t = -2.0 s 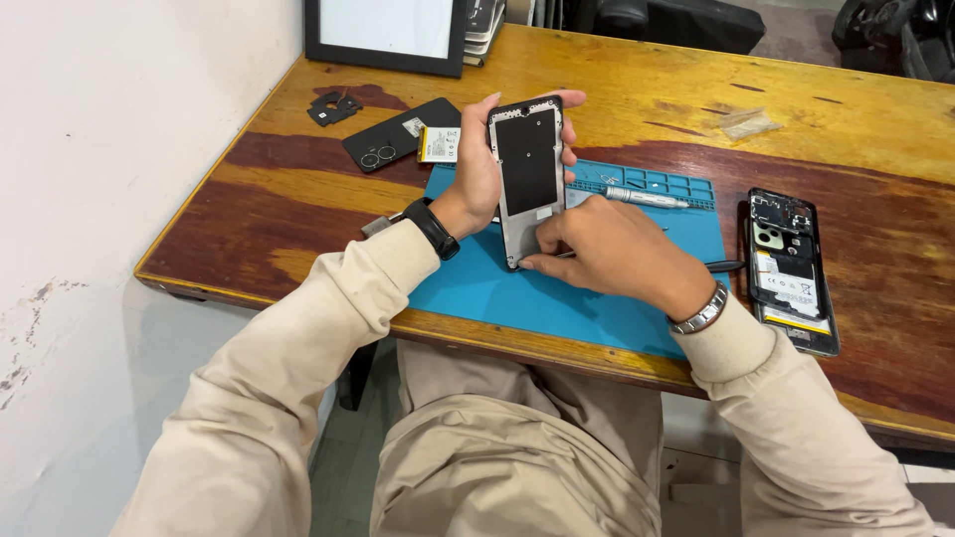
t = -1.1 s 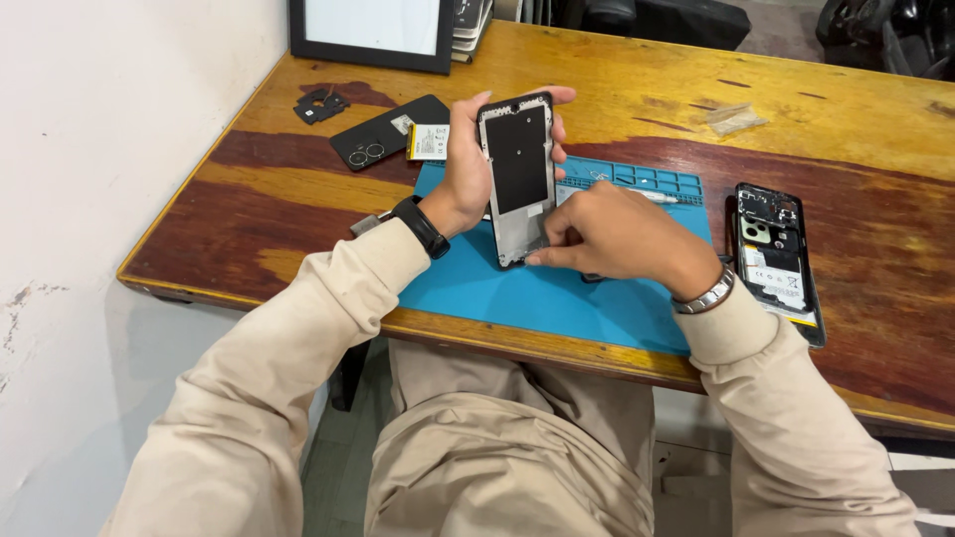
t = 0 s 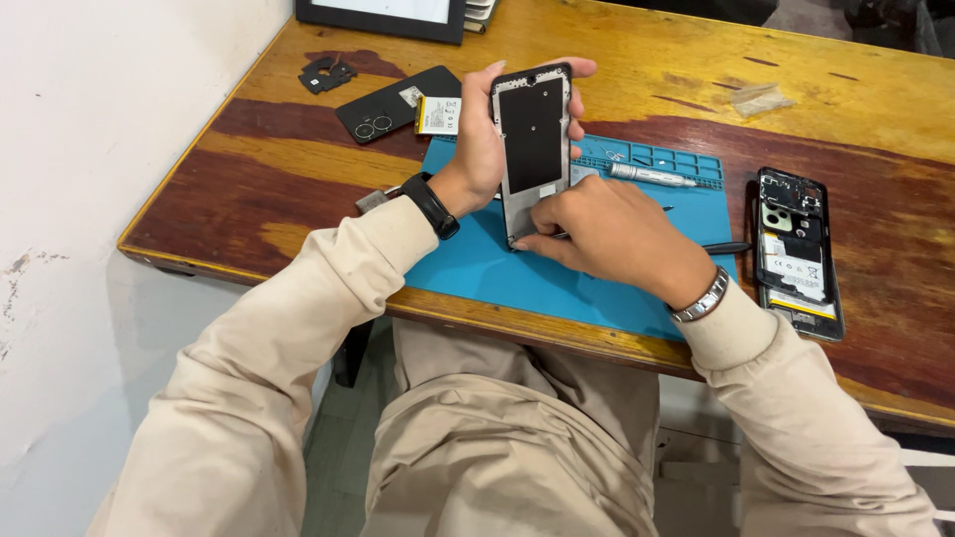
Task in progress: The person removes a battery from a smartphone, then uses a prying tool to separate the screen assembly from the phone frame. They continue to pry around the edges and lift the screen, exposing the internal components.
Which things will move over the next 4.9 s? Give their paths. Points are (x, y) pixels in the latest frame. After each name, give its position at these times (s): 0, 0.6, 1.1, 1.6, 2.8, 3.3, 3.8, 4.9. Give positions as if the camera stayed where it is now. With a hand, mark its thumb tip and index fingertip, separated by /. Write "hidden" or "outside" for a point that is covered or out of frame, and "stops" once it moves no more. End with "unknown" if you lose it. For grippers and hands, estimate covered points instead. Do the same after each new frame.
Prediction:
silver and blue prying tool: hidden (558, 233) (561, 229) hidden hidden (590, 136) (627, 103) (626, 113)
left hand: (499, 61)/(591, 65) (498, 58)/(590, 62) (508, 56)/(596, 69) (504, 47)/(587, 74) (488, 45)/(563, 75) (499, 45)/(578, 62) (503, 45)/(583, 59) (514, 50)/(597, 65)
right hand: (525, 251)/(555, 243) (521, 247)/(544, 238) (529, 246)/(557, 237) (542, 236)/(581, 231) (561, 225)/(600, 213) (592, 140)/(615, 144) (617, 101)/(623, 94) (611, 96)/(613, 91)

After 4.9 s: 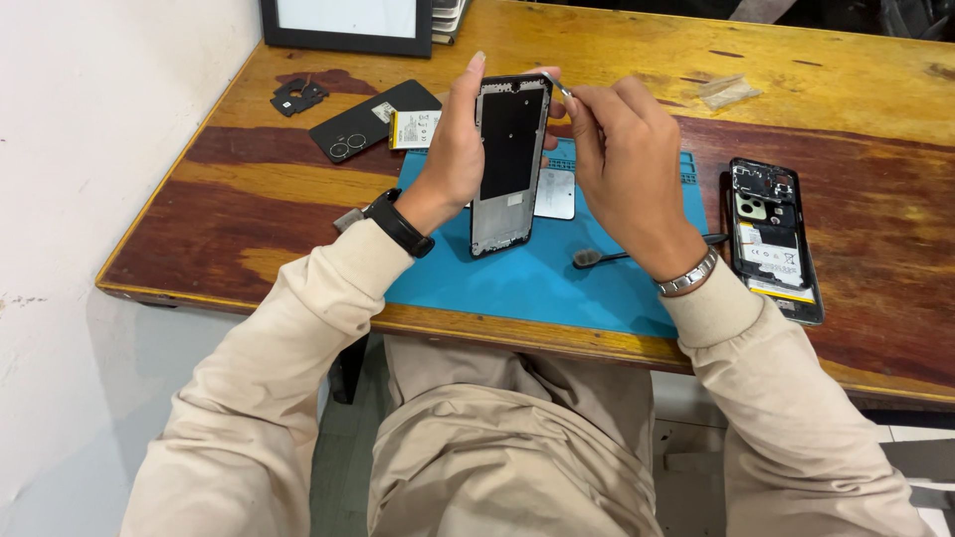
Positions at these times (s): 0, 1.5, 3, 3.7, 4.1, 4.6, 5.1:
black and silver phone frame: (510, 163) (510, 163) (530, 167) stops
silver and blue prying tool: (588, 116) (589, 118) hidden (540, 161) (540, 187) (538, 211) (536, 232)
left hand: (473, 61)/(558, 71) (474, 60)/(559, 70) (535, 108)/(551, 64) (523, 99)/(546, 107) (516, 94)/(543, 97) (515, 96)/(542, 107) (517, 90)/(550, 108)
right hand: (572, 101)/(573, 95) (565, 104)/(571, 105) (571, 141)/(559, 127) (567, 181)/(545, 165) (560, 198)/(544, 190) (566, 226)/(550, 225) (561, 237)/(542, 232)

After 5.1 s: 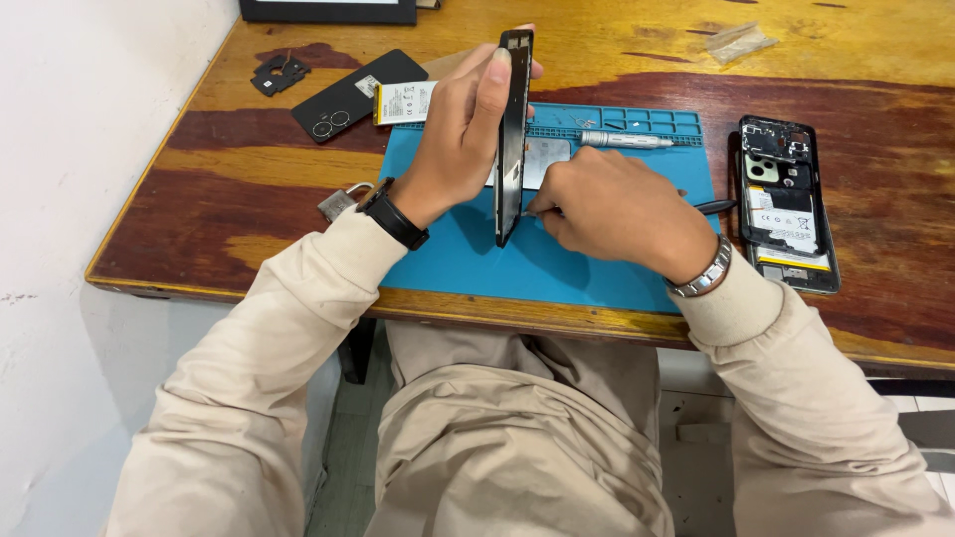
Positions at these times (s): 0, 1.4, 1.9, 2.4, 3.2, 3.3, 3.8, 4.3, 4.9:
black and silver phone frame: (513, 139) (496, 140) (487, 142) (489, 146) (493, 157) stops
silver and blue prying tool: (530, 213) (583, 141) (512, 116) (503, 124) (529, 145) (537, 143) (549, 155) (545, 147) (547, 165)
left hand: (498, 60)/(538, 77) (460, 31)/(539, 55) (446, 36)/(540, 54) (449, 36)/(542, 56) (459, 48)/(548, 65) (457, 49)/(545, 70) (456, 45)/(524, 71) (451, 52)/(529, 71) (446, 44)/(544, 70)
right hand: (557, 217)/(537, 213) (543, 148)/(556, 135) (498, 148)/(502, 115) (492, 154)/(492, 124) (509, 150)/(487, 108) (517, 147)/(492, 114) (518, 154)/(489, 134) (520, 147)/(486, 124) (523, 171)/(486, 150)

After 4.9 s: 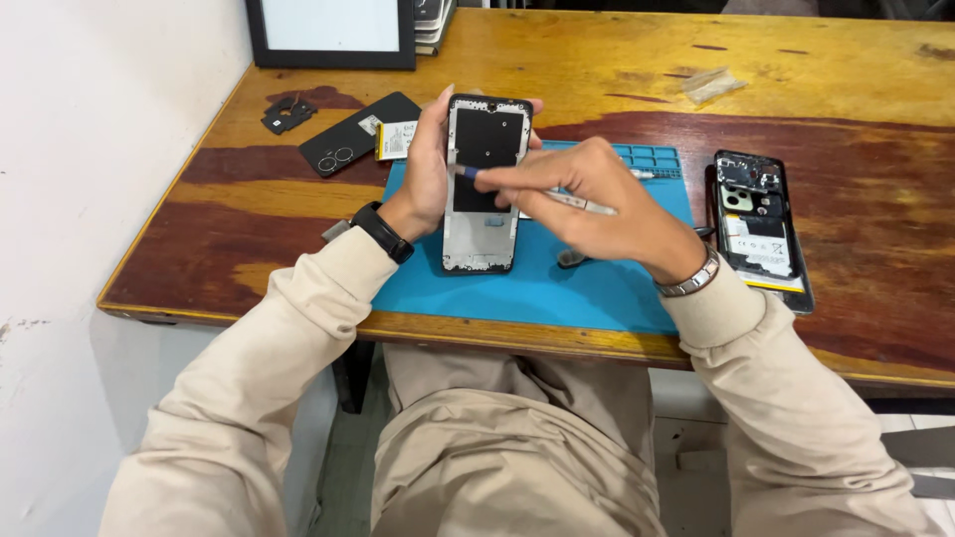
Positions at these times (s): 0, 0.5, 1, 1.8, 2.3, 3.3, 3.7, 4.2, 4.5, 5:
silver and blue prying tool: (537, 191) (533, 209) (531, 214) (525, 220) (520, 234) (517, 237) (514, 242) (518, 239) (519, 242) (539, 232)
right hand: (515, 197)/(481, 178) (511, 224)/(476, 205) (509, 229)/(473, 210) (501, 230)/(474, 224) (498, 249)/(473, 241) (492, 252)/(466, 244) (492, 258)/(464, 248) (494, 260)/(466, 247) (498, 263)/(467, 251) (522, 257)/(493, 250)

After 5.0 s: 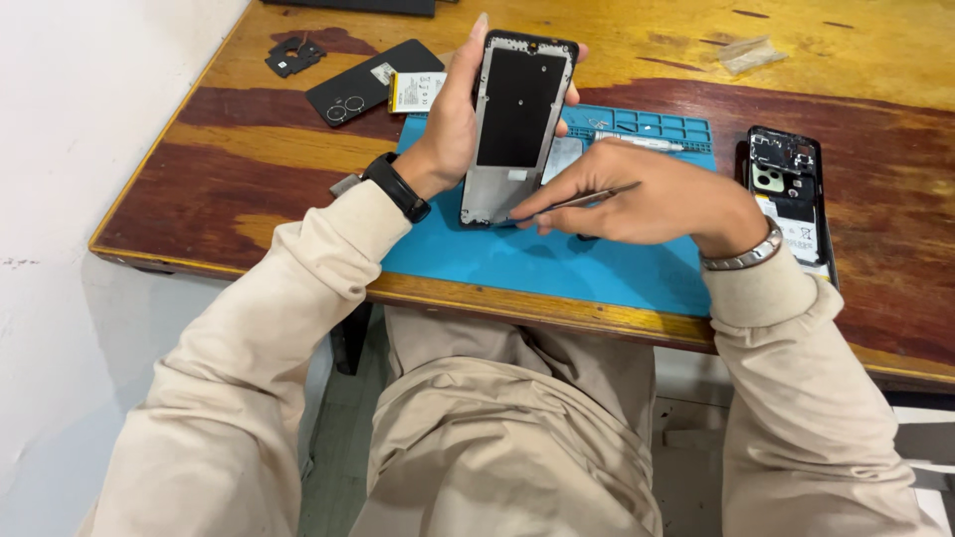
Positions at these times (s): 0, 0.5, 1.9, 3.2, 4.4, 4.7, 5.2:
silver and blue prying tool: (569, 203) (555, 204) (577, 194) (596, 172) (566, 160) (573, 155) (673, 50)
left hand: (476, 24)/(580, 48) (476, 21)/(579, 49) (471, 24)/(573, 49) (473, 15)/(564, 51) (480, 22)/(555, 62) (486, 17)/(557, 60) (505, 39)/(564, 72)
right hand: (549, 228)/(517, 219) (537, 221)/(500, 215) (551, 216)/(517, 213) (570, 197)/(542, 198) (544, 202)/(540, 199) (550, 192)/(554, 190) (619, 37)/(609, 40)

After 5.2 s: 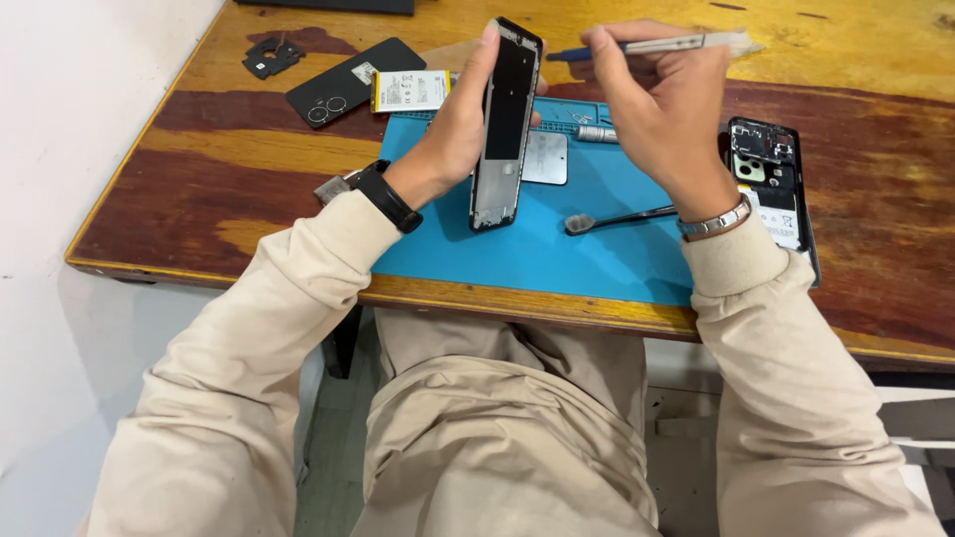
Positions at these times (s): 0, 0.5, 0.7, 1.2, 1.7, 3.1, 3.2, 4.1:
silver and blue prying tool: (651, 46) (649, 53) (649, 54) (624, 49) (586, 97) (560, 133) (562, 132) (565, 120)
left hand: (484, 37)/(545, 69) (492, 42)/(545, 71) (493, 51)/(547, 75) (491, 58)/(546, 60) (509, 56)/(541, 86) (484, 48)/(521, 82) (484, 49)/(520, 87) (484, 47)/(522, 92)
right hand: (597, 34)/(588, 37) (590, 37)/(583, 41) (589, 37)/(582, 43) (584, 43)/(575, 67) (552, 117)/(547, 135) (527, 168)/(532, 180) (528, 164)/(537, 181) (533, 144)/(533, 158)

